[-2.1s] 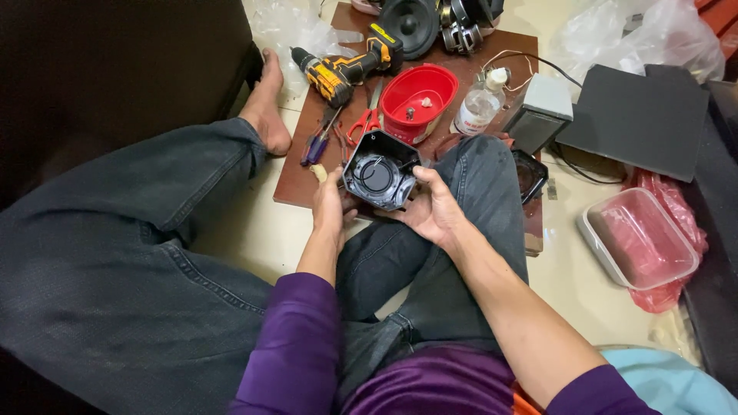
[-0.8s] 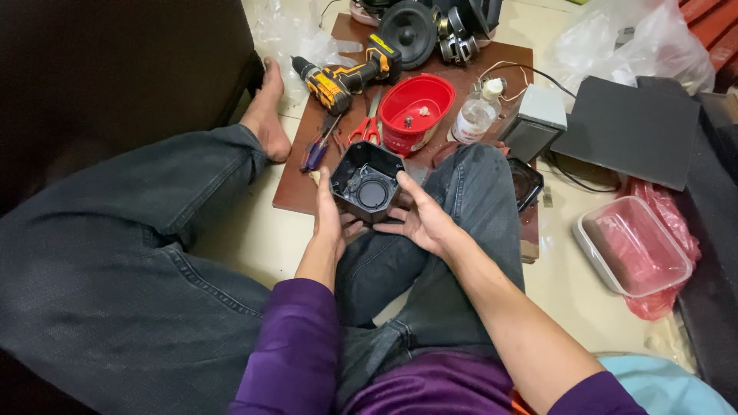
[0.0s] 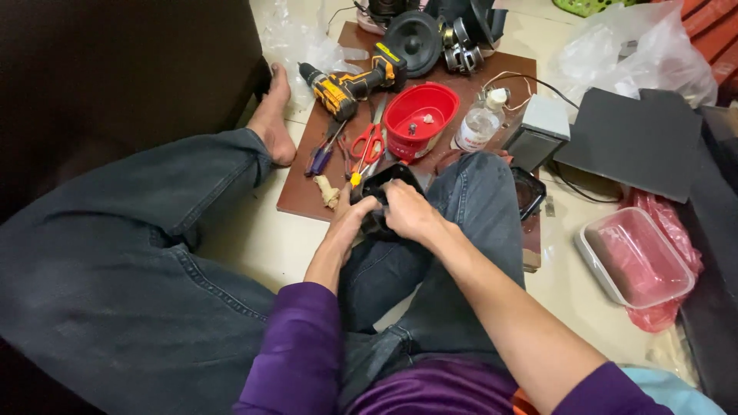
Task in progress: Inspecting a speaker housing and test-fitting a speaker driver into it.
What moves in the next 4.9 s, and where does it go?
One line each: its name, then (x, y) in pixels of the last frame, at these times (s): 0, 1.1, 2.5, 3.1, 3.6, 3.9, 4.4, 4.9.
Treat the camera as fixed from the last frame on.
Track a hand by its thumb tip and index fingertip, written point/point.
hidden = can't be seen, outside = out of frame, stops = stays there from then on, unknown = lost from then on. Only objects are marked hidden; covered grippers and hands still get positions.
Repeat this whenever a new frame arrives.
left hand: (393, 199)/(360, 179) (394, 208)/(362, 181) (387, 212)/(357, 182) (393, 210)/(358, 179) (398, 193)/(362, 182) (368, 160)/(328, 169) (383, 172)/(379, 187) (378, 183)/(351, 172)
right hand: (385, 209)/(384, 199) (384, 211)/(383, 195) (385, 216)/(382, 205) (376, 211)/(380, 196) (376, 219)/(387, 212) (380, 187)/(379, 181) (421, 171)/(406, 179) (381, 178)/(399, 167)

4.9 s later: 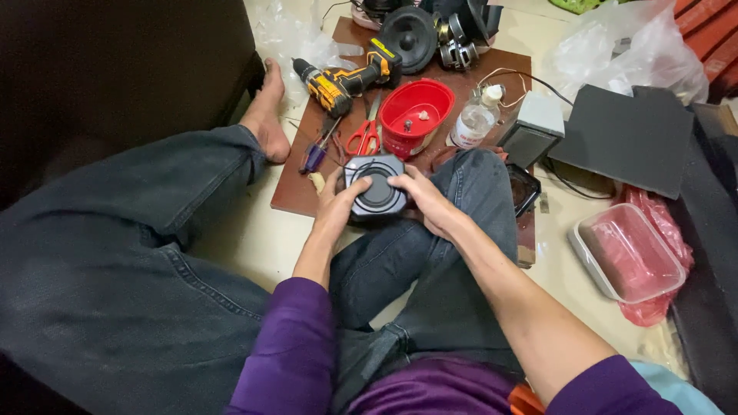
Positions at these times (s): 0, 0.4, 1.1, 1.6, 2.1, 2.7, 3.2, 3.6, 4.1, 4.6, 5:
black plastic speaker housing: (375, 188) (375, 190) (373, 193) (365, 181) (376, 180) (376, 177) (373, 179) (372, 180) (281, 154) (283, 157) (324, 159)
left hand: (373, 180)/(345, 168) (359, 174)/(344, 166) (361, 173)/(351, 176) (329, 170)/(365, 184) (350, 187)/(387, 209) (371, 183)/(342, 182) (366, 171)/(337, 184) (362, 169)/(336, 190) (258, 161)/(271, 195) (261, 164)/(273, 193) (299, 159)/(305, 185)
right hand: (376, 175)/(394, 163) (389, 177)/(391, 162) (389, 185)/(386, 174) (428, 165)/(399, 173) (408, 183)/(410, 184) (405, 184)/(404, 186) (403, 185)/(402, 191) (404, 187)/(402, 194) (408, 190)/(395, 193) (405, 198)/(395, 193) (401, 191)/(393, 191)

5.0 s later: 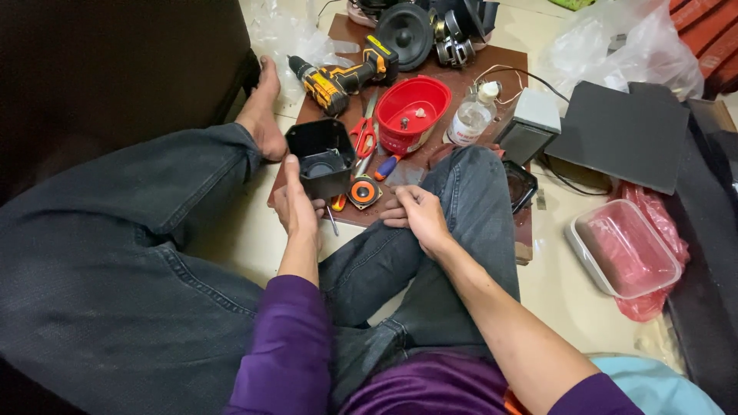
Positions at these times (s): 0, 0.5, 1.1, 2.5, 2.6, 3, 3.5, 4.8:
black plastic speaker housing: (321, 158) (294, 167) (290, 172) stops
small orange-cone speaker driver: (363, 193) (361, 191) (379, 178) (388, 193) (388, 193) (386, 195) (381, 198) (378, 206)
left hand: (295, 158)/(302, 184) (276, 171)/(286, 203) (283, 191)/(303, 205) (371, 181)/(374, 191) (373, 178)/(372, 189) (383, 189)/(372, 197) (366, 183)/(368, 206) (362, 184)/(378, 202)
right hand: (398, 189)/(390, 189) (361, 208)/(365, 193) (389, 172)/(391, 177) (411, 187)/(397, 187) (411, 187)/(396, 188) (408, 188)/(394, 191) (403, 192)/(391, 198) (372, 204)/(386, 198)

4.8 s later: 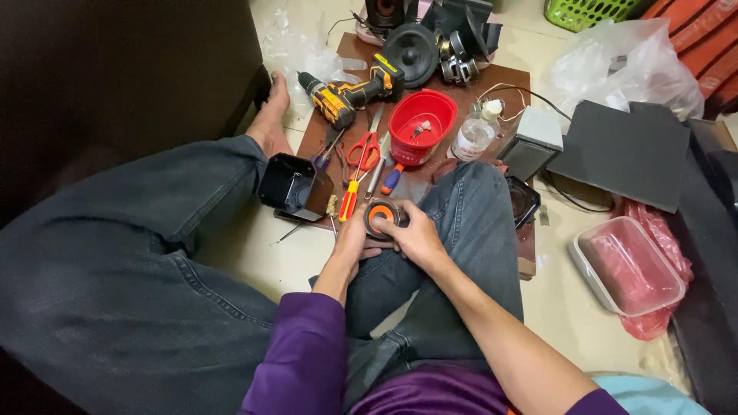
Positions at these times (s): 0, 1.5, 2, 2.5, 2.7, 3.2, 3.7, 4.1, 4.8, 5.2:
small orange-cone speaker driver: (382, 218) (376, 217) (381, 218) (380, 221) (378, 227) (379, 231) stops
left hand: (367, 196)/(382, 214) (388, 219)/(370, 212) (385, 226)/(374, 209) (387, 227)/(376, 207) (384, 215)/(371, 213) (381, 217)/(373, 215) (386, 221)/(377, 217) (389, 230)/(381, 215) (383, 234)/(382, 214) (382, 218)/(376, 219)
right hand: (376, 216)/(390, 210) (395, 212)/(393, 211) (401, 209)/(395, 208) (400, 209)/(394, 209) (394, 212)/(389, 213) (392, 213)/(387, 216) (390, 212)/(385, 217) (393, 212)/(389, 217) (396, 212)/(390, 218) (392, 216)/(388, 222)

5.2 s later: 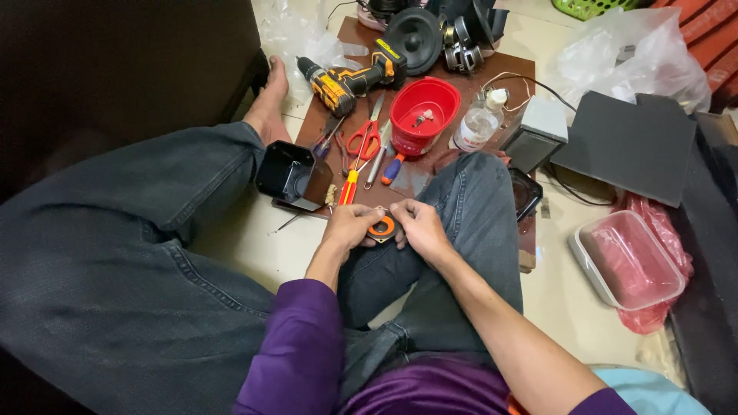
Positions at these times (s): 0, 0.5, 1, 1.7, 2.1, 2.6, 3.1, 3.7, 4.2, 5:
black plastic speaker housing: (293, 176) (293, 176) (293, 176) (283, 173) (323, 157) (392, 169) (388, 172) (389, 179) (394, 176) (380, 188)
small orange-cone speaker driver: (382, 226) (385, 225) (374, 222) (375, 193) (384, 190) hidden hidden hidden hidden hidden
left hand: (383, 210)/(377, 211) (385, 227)/(382, 209) (370, 198)/(370, 205) (287, 187)/(301, 211) (325, 181)/(328, 194) (359, 161)/(352, 179) (363, 160)/(354, 181) (364, 161)/(353, 179) (364, 161)/(350, 176) (343, 159)/(363, 183)
right hand: (393, 207)/(389, 213) (397, 206)/(390, 212) (383, 214)/(387, 208) (382, 193)/(386, 186) (404, 153)/(406, 167) (427, 166)/(403, 172) (422, 175)/(402, 175) (419, 184)/(405, 170) (429, 177)/(403, 176) (412, 186)/(393, 194)

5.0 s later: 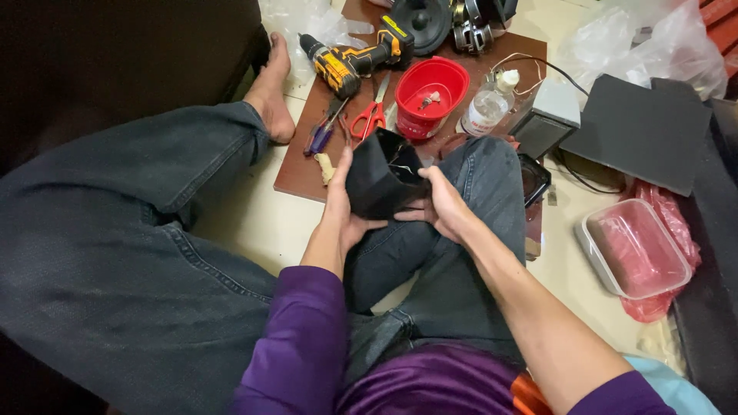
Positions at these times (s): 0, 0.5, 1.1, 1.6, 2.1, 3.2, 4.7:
black plastic speaker housing: (386, 173) (387, 176) (391, 177) (394, 181) (397, 184) (398, 186) (379, 181)
left hand: (350, 141)/(368, 168) (351, 147)/(381, 172) (369, 149)/(373, 170) (382, 155)/(374, 172) (392, 162)/(379, 167) (395, 167)/(381, 164) (361, 138)/(348, 147)
right hand: (419, 171)/(399, 180) (421, 163)/(413, 150) (404, 172)/(398, 160) (415, 173)/(413, 164) (419, 169)/(420, 164) (426, 160)/(428, 165) (408, 179)/(408, 164)

